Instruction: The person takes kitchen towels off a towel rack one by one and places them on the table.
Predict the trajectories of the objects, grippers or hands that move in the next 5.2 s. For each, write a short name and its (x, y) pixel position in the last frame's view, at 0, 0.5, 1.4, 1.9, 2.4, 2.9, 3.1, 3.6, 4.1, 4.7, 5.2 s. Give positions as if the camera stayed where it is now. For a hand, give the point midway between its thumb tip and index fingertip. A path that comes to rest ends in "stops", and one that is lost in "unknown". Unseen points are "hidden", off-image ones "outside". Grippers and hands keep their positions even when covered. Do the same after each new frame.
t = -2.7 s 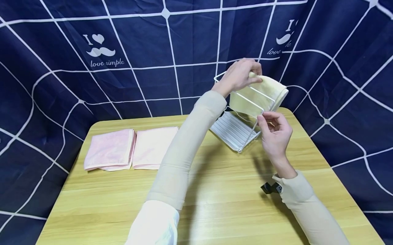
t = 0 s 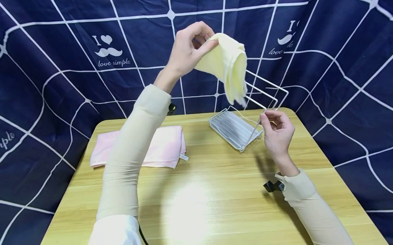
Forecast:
pale yellow kitchen towel: (225, 64) (200, 76) (164, 110) (148, 127) (135, 143) (117, 163) (111, 170) (99, 188) (88, 207) (95, 212) (108, 201)
left hand: (221, 39) (202, 47) (160, 89) (145, 109) (130, 127) (110, 148) (104, 157) (91, 176) (79, 196) (91, 199) (109, 182)

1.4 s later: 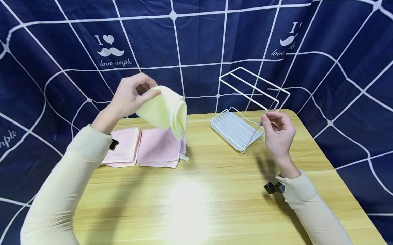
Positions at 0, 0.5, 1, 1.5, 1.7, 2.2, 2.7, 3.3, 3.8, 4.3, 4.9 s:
pale yellow kitchen towel: (165, 110) (149, 127) (136, 143) (117, 163) (111, 170) (99, 187) (88, 207) (95, 211) (108, 200) (110, 197) (111, 196)
left hand: (162, 89) (146, 109) (131, 127) (111, 148) (104, 157) (91, 176) (80, 196) (91, 198) (109, 181) (118, 178) (117, 175)

